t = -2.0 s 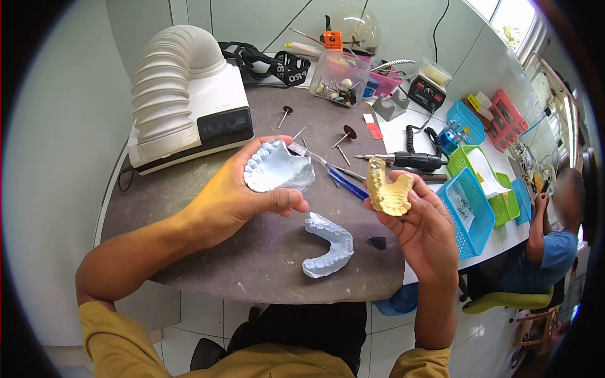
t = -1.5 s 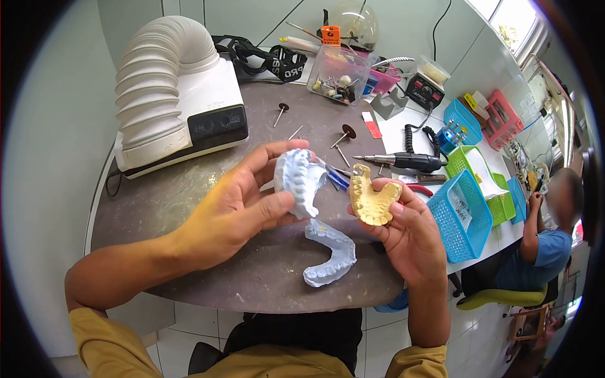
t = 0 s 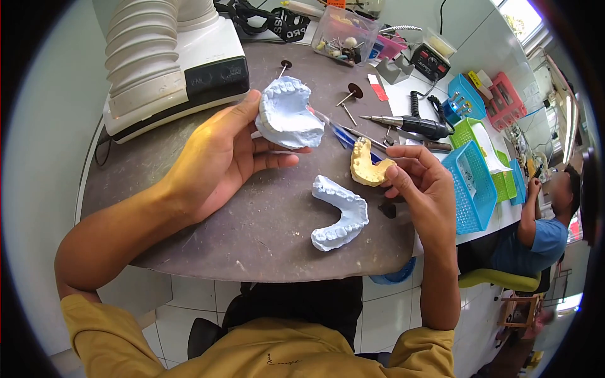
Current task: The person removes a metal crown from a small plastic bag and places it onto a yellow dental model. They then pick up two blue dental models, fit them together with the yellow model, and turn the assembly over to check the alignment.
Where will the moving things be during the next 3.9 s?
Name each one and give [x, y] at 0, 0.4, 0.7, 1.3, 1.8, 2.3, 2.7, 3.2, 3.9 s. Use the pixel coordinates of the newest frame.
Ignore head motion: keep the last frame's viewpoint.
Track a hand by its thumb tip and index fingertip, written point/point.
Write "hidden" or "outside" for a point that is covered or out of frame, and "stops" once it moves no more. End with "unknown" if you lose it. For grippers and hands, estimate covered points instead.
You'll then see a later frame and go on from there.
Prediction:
blue upper dental model: [287, 114] [289, 115] [289, 116] [289, 116] [283, 113] [264, 126] [270, 133] stops
blue U-shaped lower dental model: [344, 214] [344, 214] [344, 214] [345, 217] [402, 186] [424, 122] [424, 130] [443, 122] [455, 83]
left hand: [252, 80]/[297, 97] [251, 79]/[297, 98] [254, 82]/[299, 98] [255, 82]/[301, 97] [257, 80]/[287, 80] [264, 108]/[265, 90] [281, 162]/[292, 85] [273, 170]/[282, 71] [273, 167]/[275, 83]
right hand: [386, 163]/[386, 150] [395, 168]/[398, 156] [359, 226]/[374, 180] [340, 251]/[354, 198] [391, 218]/[408, 160] [451, 130]/[425, 93] [455, 131]/[426, 103] [458, 145]/[437, 108] [455, 103]/[456, 67]

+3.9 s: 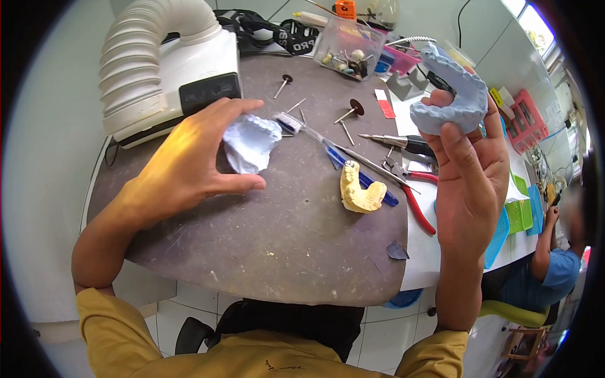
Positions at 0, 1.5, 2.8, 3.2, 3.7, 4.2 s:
blue U-shaped lower dental model: [458, 96] [309, 247] stops
yellow dental model: [360, 191] [354, 186] [334, 179] [327, 180] [317, 178] [334, 167]
left hand: [255, 185]/[261, 100] [266, 193]/[269, 117] [262, 189]/[260, 114] [263, 192]/[255, 116] [259, 183]/[249, 116] [251, 187]/[250, 118]
right hand: [452, 121]/[460, 77] [356, 201]/[369, 182] [347, 194]/[347, 181] [346, 195]/[339, 182] [310, 195]/[309, 162] [334, 187]/[331, 170]

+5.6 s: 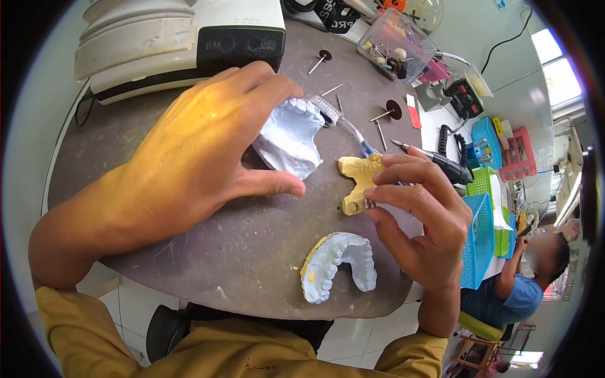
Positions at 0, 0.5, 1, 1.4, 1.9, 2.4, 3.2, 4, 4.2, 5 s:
blue upper dental model: [290, 137] [290, 137] [290, 137] [290, 137] [289, 132] [293, 144] [300, 147] [303, 129] [305, 123] [303, 123]
blue U-shaped lower dental model: [337, 263] [337, 263] [337, 263] [337, 263] [337, 263] [337, 263] [337, 263] [337, 263] [337, 263] [462, 170]
yellow dental model: [360, 181] [358, 182] [358, 181] [358, 181] [360, 184] [360, 182] [364, 165] stops
right hand: [372, 208]/[372, 192] [356, 219]/[357, 200] [360, 218]/[356, 198] [364, 218]/[365, 189] [368, 213]/[374, 163] [367, 210]/[385, 169] [358, 190]/[393, 161] [365, 190]/[398, 161] [378, 214]/[408, 181] [497, 146]/[449, 141]

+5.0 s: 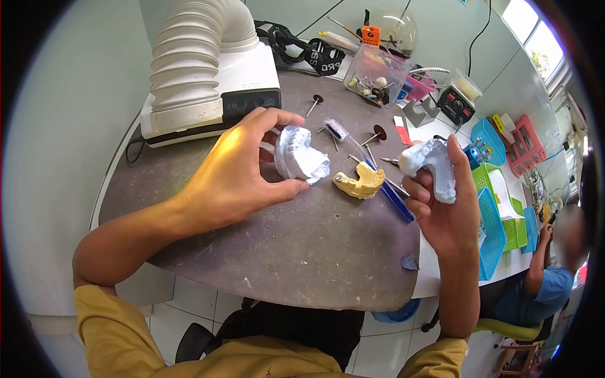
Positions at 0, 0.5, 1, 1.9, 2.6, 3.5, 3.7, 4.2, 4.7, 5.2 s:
blue upper dental model: [301, 155] [334, 179] [334, 190] [331, 173] [335, 182] [330, 180] [330, 185] [331, 190] [331, 181] [330, 176]
blue U-shaped lower dental model: [430, 165] [424, 157] [380, 189] [373, 174] [385, 179] [384, 184] [385, 186] [386, 194] [384, 189] [380, 182]
left hand: [293, 184]/[299, 119] [331, 187]/[328, 129] [336, 186]/[340, 146] [332, 228]/[340, 119] [329, 233]/[354, 142] [322, 220]/[337, 136] [323, 220]/[336, 140] [326, 223]/[339, 152] [322, 217]/[339, 133] [321, 215]/[339, 118]
right hand: [458, 136]/[413, 145] [458, 142]/[423, 121] [357, 240]/[391, 142] [345, 226]/[377, 157] [356, 225]/[402, 164] [359, 228]/[401, 181] [360, 228]/[403, 181] [357, 220]/[400, 174] [358, 222]/[397, 168] [355, 225]/[395, 165]

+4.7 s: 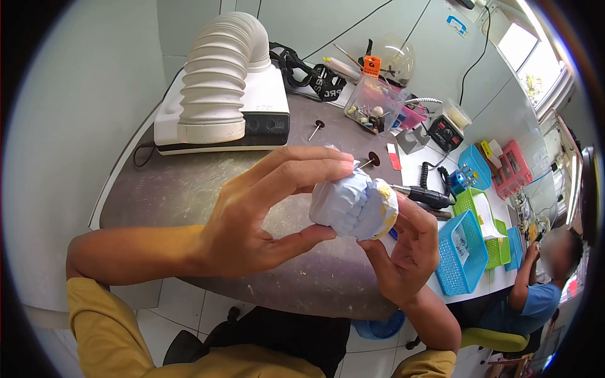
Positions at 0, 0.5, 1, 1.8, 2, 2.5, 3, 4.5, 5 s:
blue upper dental model: [337, 201] [334, 197] [335, 195] [325, 190] [323, 210] [324, 191] [302, 167] [293, 165] [293, 165]
blue U-shaped lower dental model: [378, 210] [374, 204] [374, 201] [359, 201] [357, 210] [356, 197] [413, 170] [401, 178] [391, 182]
yellow dental model: [354, 207] [354, 207] [354, 207] [354, 207] [354, 207] [354, 207] [354, 207] [365, 193] [359, 194]
left hand: [327, 231]/[349, 163] [324, 230]/[347, 150] [325, 232]/[342, 143] [332, 202]/[331, 165] [332, 192]/[336, 174] [335, 206]/[333, 162] [289, 178]/[305, 136] [334, 200]/[339, 182] [346, 173]/[354, 175]
right hand: [354, 237]/[391, 193] [352, 240]/[388, 190] [352, 241]/[389, 185] [342, 242]/[381, 169] [345, 242]/[380, 170] [339, 236]/[371, 170] [421, 187]/[426, 150] [408, 189]/[410, 156] [387, 212]/[406, 160]

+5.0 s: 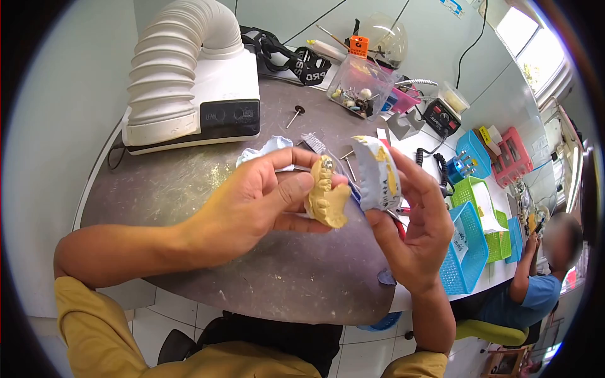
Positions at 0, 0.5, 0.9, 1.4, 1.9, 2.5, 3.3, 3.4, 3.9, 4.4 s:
blue U-shaped lower dental model: [376, 173] [350, 186] [353, 183] [353, 181] [352, 186] [350, 210] [389, 193] [387, 193] [391, 191] [380, 196]
yellow dental model: [326, 194] [317, 186] [319, 187] [319, 183] [321, 189] [323, 214] [321, 205] [322, 207] [327, 224] [321, 216]
left hand: [316, 165]/[332, 167] [327, 213]/[326, 166] [329, 215]/[325, 164] [325, 206]/[321, 157] [321, 189]/[329, 164] [326, 233]/[334, 197] [319, 221]/[327, 178] [318, 223]/[327, 180] [319, 244]/[332, 199] [313, 232]/[329, 192]
right hand: [371, 209]/[394, 147] [341, 224]/[364, 162] [338, 222]/[372, 159] [341, 222]/[375, 153] [340, 226]/[376, 148] [341, 252]/[359, 182] [373, 223]/[406, 161] [371, 223]/[405, 160] [374, 223]/[407, 158] [378, 220]/[395, 159]

